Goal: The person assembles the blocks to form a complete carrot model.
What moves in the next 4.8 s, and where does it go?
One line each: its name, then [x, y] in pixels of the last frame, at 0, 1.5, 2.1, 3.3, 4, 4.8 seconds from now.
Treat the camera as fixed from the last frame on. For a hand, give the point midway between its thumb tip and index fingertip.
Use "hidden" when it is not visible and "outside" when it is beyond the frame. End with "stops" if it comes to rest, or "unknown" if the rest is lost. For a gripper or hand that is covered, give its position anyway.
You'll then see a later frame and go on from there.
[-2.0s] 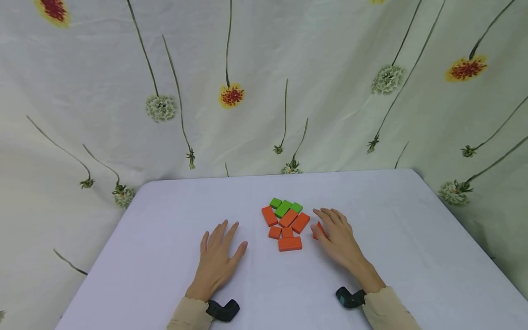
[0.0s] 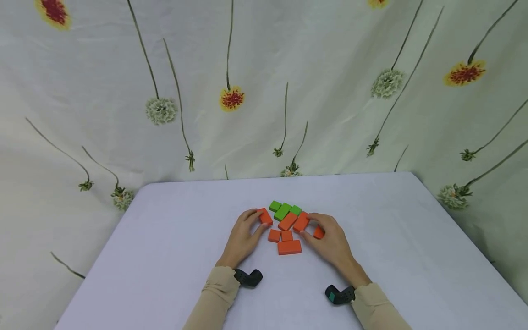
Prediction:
orange rectangular block: [265, 217] [271, 252] [270, 263] [268, 257] stops
orange rectangular block: [301, 223] [285, 251] [282, 263] [280, 257] stops
orange rectangular block: [290, 247] [290, 247] [290, 247] [290, 247] [290, 247] [286, 234]
left hand: [256, 218] [258, 251] [257, 262] [256, 259] stops
right hand: [293, 225] [279, 256] [277, 268] [273, 261] [271, 260] [279, 243]

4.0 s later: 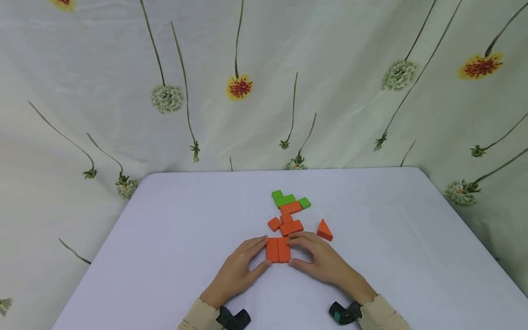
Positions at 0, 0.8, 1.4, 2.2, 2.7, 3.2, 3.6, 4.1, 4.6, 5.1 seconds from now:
orange rectangular block: [291, 227] [297, 227] [301, 227] [302, 233] [300, 244] [298, 250] [297, 248] [293, 246] stops
orange triangular block: [324, 231] [331, 229] stops
right hand: [276, 252] [285, 236] [290, 234] [290, 234] [287, 243] [286, 250] [285, 249] [283, 232] [278, 220] [280, 221]

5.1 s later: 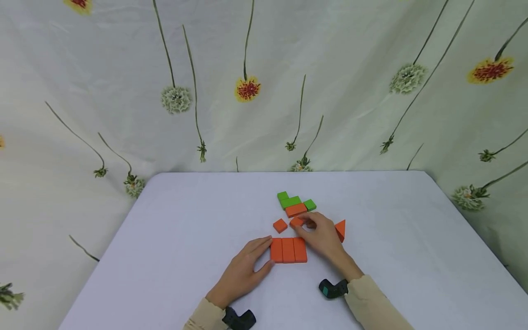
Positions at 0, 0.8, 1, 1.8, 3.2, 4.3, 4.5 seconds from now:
small orange square block: [297, 223] [292, 243] [290, 249] [286, 268] stops
right hand: [285, 223] [281, 243] [281, 249] [276, 268] [275, 265] [274, 230] [277, 231]

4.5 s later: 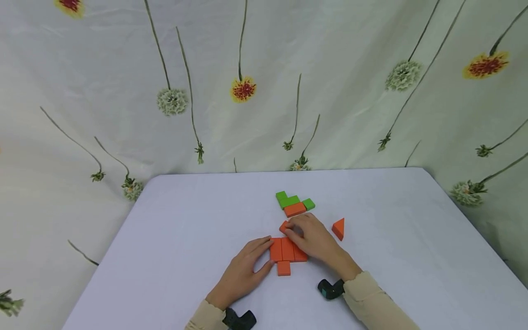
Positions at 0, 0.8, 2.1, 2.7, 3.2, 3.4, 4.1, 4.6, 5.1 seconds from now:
small orange square block: [285, 226] [294, 224] [298, 255] [297, 265] stops
right hand: [275, 231] [283, 225] [285, 255] [284, 267] [283, 268] [283, 267] [285, 246] [289, 223] [293, 216]

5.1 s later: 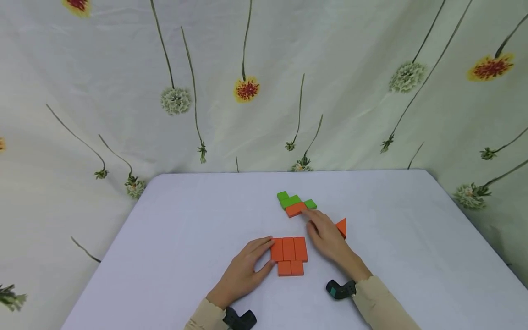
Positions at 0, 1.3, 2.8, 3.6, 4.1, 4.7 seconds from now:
orange rectangular block: [296, 210] [300, 223] [304, 243] [294, 270] [292, 282] [292, 282]
right hand: [294, 217] [292, 223] [297, 245] [289, 271] [285, 283] [287, 283]

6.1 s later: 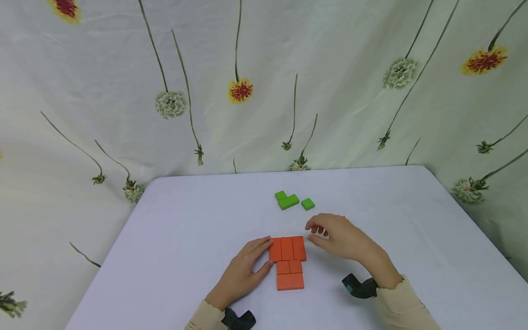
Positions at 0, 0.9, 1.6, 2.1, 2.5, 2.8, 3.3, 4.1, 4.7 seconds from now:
orange triangular block: hidden [339, 226] [338, 227] [327, 228] [319, 234] [314, 240] [306, 250] [292, 273] [290, 290]
right hand: [298, 236] [328, 225] [328, 227] [321, 228] [311, 231] [303, 237] [295, 249] [280, 272] [279, 288]

